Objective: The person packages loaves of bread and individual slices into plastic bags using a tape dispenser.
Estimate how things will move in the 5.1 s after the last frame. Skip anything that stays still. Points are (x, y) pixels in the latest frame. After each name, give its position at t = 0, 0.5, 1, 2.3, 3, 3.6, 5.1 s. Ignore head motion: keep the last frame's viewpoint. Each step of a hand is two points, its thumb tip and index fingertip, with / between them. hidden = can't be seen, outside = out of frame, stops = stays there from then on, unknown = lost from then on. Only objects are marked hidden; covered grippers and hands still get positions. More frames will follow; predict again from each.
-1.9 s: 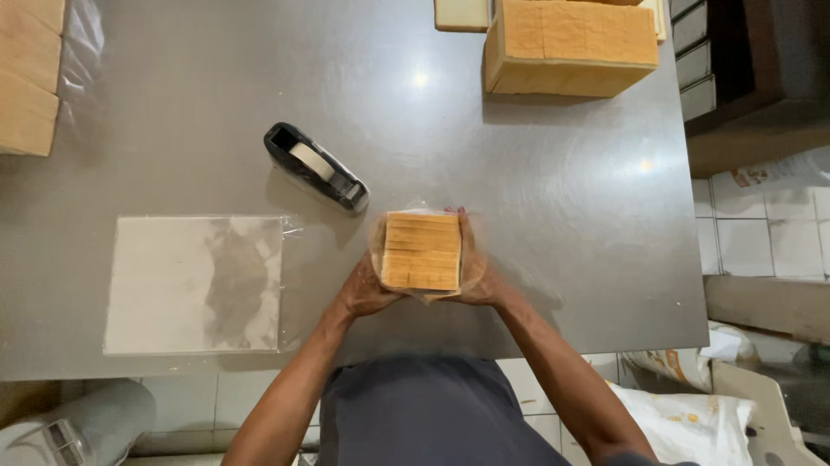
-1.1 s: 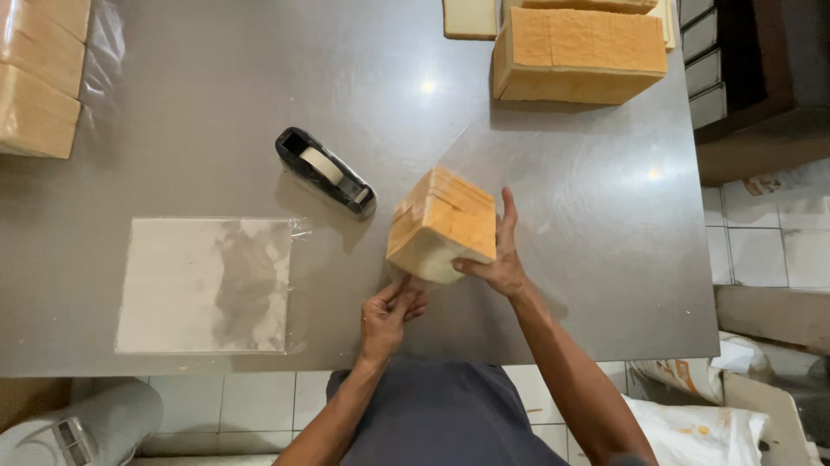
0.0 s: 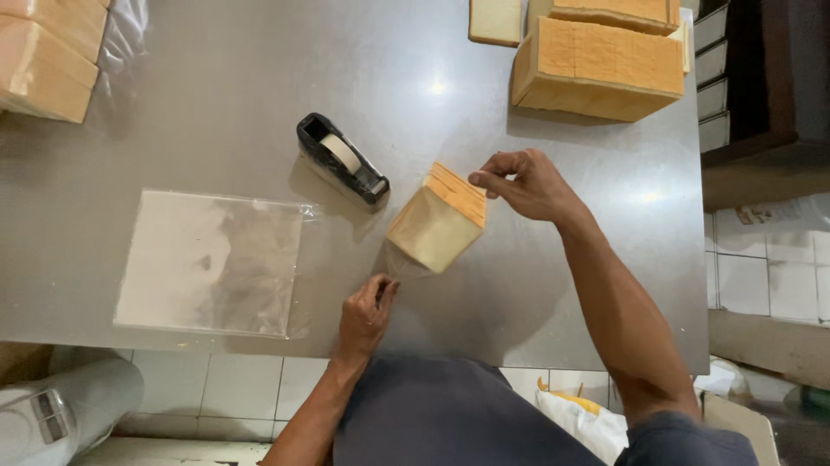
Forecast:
stack of sliced bread: (437, 219) (443, 233) (452, 231) (428, 256) (376, 266) (380, 268) (390, 291)
clear plastic bag: (436, 223) (444, 228) (456, 226) (432, 259) (377, 263) (380, 263) (392, 286)
left hand: (396, 290)/(390, 290) (422, 261)/(381, 250) (419, 266)/(417, 262) (440, 301)/(390, 233) (388, 314)/(333, 261) (343, 273)/(339, 262) (369, 330)/(372, 321)
right hand: (475, 186)/(478, 194) (492, 182)/(500, 199) (517, 187)/(520, 202) (427, 300)/(427, 248) (399, 307)/(421, 239) (418, 251)/(418, 266) (430, 264)/(429, 244)

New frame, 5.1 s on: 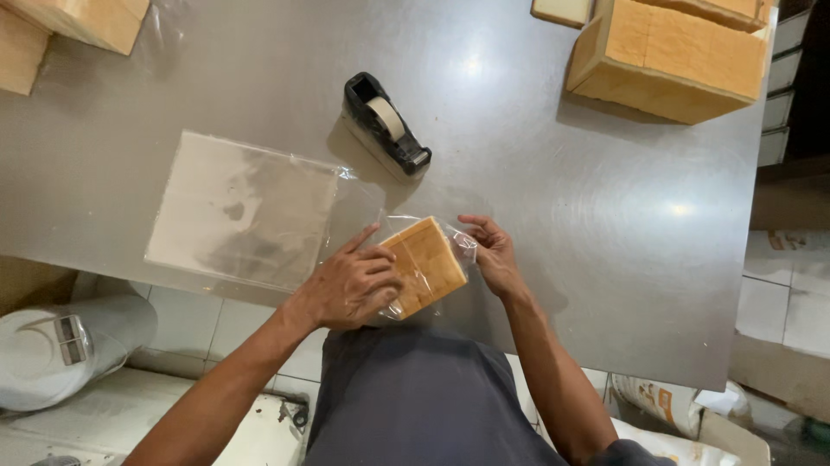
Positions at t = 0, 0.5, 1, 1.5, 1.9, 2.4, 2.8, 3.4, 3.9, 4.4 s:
stack of sliced bread: (419, 267) (416, 267) (390, 256) (396, 256) (402, 258) stops
clear plastic bag: (421, 261) (416, 265) (392, 250) (397, 251) (402, 252) (402, 256) stops
left hand: (397, 303)/(399, 294) (411, 300)/(440, 244) (421, 283)/(428, 231) (447, 327)/(421, 228) (436, 315)/(419, 232) (434, 309)/(424, 223) (438, 307)/(424, 222) (431, 313)/(426, 224) (434, 307)/(429, 222) (443, 278)/(431, 218)
right hand: (461, 245)/(462, 225) (443, 288)/(452, 255) (406, 275)/(429, 229) (429, 265)/(432, 224) (437, 242)/(428, 214) (409, 151)/(411, 159) (426, 163)/(424, 171) (439, 196)/(437, 197) (441, 257)/(427, 216) (432, 258)/(434, 215)

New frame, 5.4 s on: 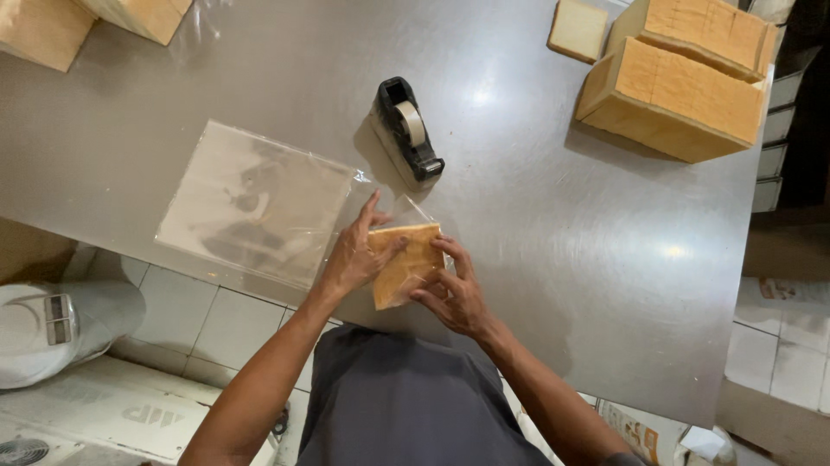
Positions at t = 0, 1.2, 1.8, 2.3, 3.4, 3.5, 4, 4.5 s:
stack of sliced bread: (407, 265) (409, 259) (405, 261) (411, 254) (405, 255) (404, 255) (409, 254) (410, 287)
clear plastic bag: (407, 260) (409, 259) (405, 261) (411, 254) (405, 256) (404, 257) (409, 254) (410, 287)
left hand: (409, 251)/(377, 198) (415, 305)/(423, 260) (415, 294)/(422, 257) (420, 286)/(422, 252) (414, 282)/(413, 236) (413, 281)/(410, 235) (404, 311)/(374, 252) (384, 271)/(392, 252)
right hand: (413, 297)/(426, 292) (412, 273)/(436, 233) (425, 161)/(425, 167) (432, 180)/(427, 180) (408, 262)/(424, 257) (410, 265)/(429, 262) (432, 303)/(441, 253) (433, 322)/(442, 308)

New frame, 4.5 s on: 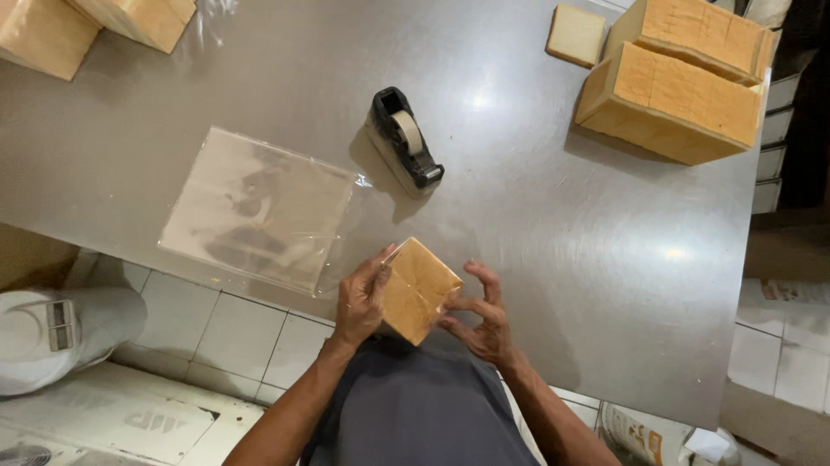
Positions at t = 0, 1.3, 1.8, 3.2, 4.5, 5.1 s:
stack of sliced bread: (415, 290) (415, 277) (418, 280) (342, 210) (126, 61) (126, 61)
clear plastic bag: (415, 290) (415, 277) (418, 280) (342, 210) (126, 61) (126, 61)
clear plastic bag: hidden hidden hidden hidden (240, 194) (258, 199)
left hand: (389, 274)/(397, 255) (420, 308)/(424, 278) (419, 307)/(425, 280) (247, 226)/(255, 211) (312, 225)/(301, 185) (310, 241)/(321, 220)
right hand: (438, 324)/(447, 310) (443, 180)/(438, 187) (460, 205)/(453, 202) (317, 213)/(334, 192) (349, 231)/(353, 212) (327, 236)/(342, 205)

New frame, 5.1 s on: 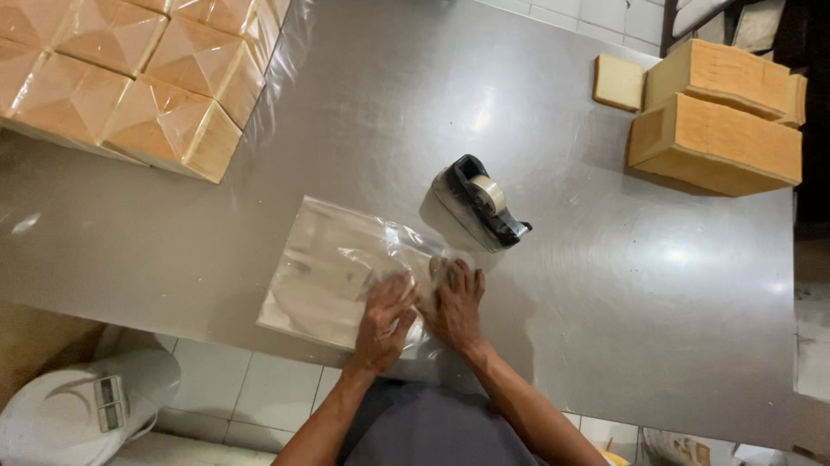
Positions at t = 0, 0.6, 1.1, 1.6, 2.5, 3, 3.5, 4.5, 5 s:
clear plastic bag: (357, 276) (397, 284) (571, 312) (665, 335) (628, 323) (651, 340) (673, 318) (696, 322) (719, 328)
left hand: (421, 317)/(426, 293) (327, 283)/(290, 257) (496, 319)/(472, 291) (615, 323)/(608, 314) (654, 330)/(661, 285) (691, 374)/(715, 333) (709, 371)/(746, 317) (747, 389)/(784, 378) (764, 395)/(795, 384)
right hand: (416, 301)/(430, 270) (480, 297)/(475, 295) (653, 330)/(643, 326) (747, 327)/(745, 310) (691, 347)/(683, 339) (697, 328)/(664, 313) (708, 313)/(661, 289) (717, 300)/(686, 286) (715, 293)/(666, 275)

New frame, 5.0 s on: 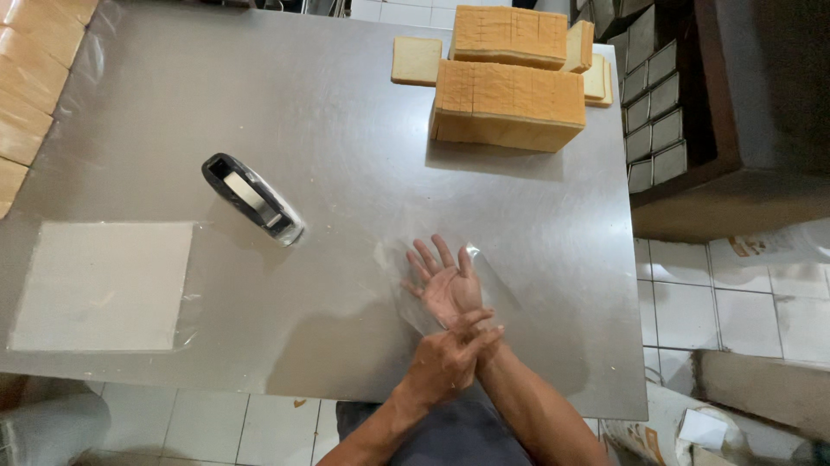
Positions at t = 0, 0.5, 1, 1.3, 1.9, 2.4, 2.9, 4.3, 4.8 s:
clear plastic bag: (447, 287) (464, 318) (462, 324) (456, 304) (422, 307) (414, 245) (408, 237) (385, 198) (399, 207)
left hand: (479, 352)/(502, 335) (417, 298)/(389, 243) (395, 279)/(425, 248) (400, 283)/(423, 271) (360, 268)/(392, 271) (432, 320)/(422, 296) (370, 285)/(379, 261) (377, 261)/(377, 243) (388, 269)/(389, 250)
right hand: (466, 253)/(434, 243) (457, 269)/(429, 244) (422, 303)/(416, 286) (440, 275)/(440, 272) (408, 335)/(391, 319) (389, 302)/(395, 238) (525, 188)/(517, 196) (615, 103)/(610, 97) (583, 94)/(584, 83)

